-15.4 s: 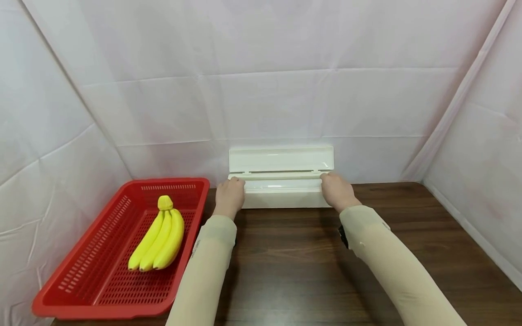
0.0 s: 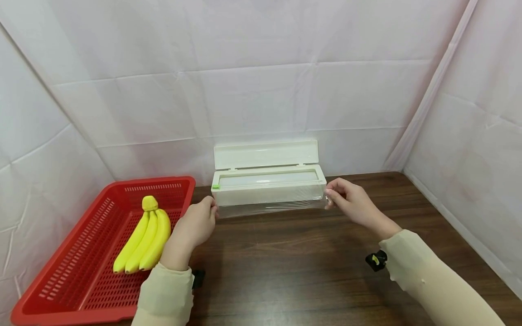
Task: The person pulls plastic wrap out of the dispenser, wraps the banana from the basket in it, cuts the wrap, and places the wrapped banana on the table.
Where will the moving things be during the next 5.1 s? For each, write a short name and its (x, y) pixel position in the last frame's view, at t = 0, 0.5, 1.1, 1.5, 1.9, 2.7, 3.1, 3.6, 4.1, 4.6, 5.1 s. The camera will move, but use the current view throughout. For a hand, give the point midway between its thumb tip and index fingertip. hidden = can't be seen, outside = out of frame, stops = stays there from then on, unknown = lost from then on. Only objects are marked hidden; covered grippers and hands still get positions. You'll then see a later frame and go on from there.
clear plastic wrap: (272, 201) (272, 205) (272, 208) (272, 211) (272, 213) (272, 216) (272, 219) (271, 220) stops
left hand: (222, 209) (224, 216) (226, 222) (226, 225) (227, 229) (227, 234) (228, 237) (228, 240) (228, 244) (227, 246) (225, 248)
right hand: (325, 192) (324, 200) (323, 204) (323, 208) (322, 212) (322, 219) (322, 222) (322, 228) (321, 232) (321, 234) (322, 236)

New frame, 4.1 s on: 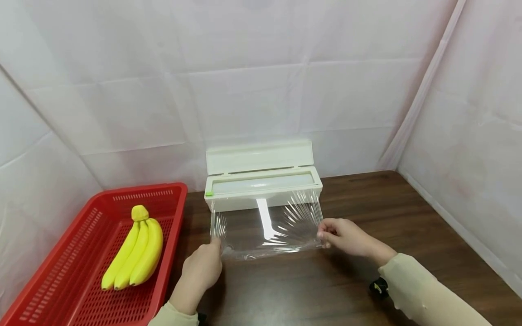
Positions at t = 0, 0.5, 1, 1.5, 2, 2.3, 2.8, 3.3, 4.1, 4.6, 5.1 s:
clear plastic wrap: (267, 226) (267, 227) (267, 228) (268, 229) (267, 232) (267, 233) (268, 235) (269, 237) (270, 242) stops
left hand: (224, 251) (223, 254) (221, 257) (221, 261) (221, 265) (222, 267) (221, 270) (223, 273) (224, 280) (221, 286) (221, 292)
right hand: (319, 235) (319, 237) (320, 240) (320, 244) (320, 249) (321, 251) (322, 255) (323, 260) (326, 268) (327, 274) (327, 277)

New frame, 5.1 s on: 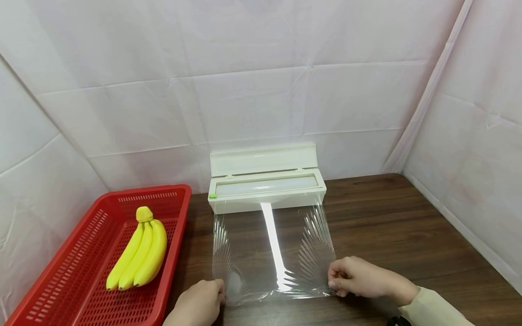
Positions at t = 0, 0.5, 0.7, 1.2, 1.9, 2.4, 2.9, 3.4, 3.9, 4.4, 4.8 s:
left hand: (224, 295) (227, 300) (227, 296) (227, 295) (228, 296) (229, 292) (229, 295) (233, 291) (232, 288) (234, 282) (235, 275)

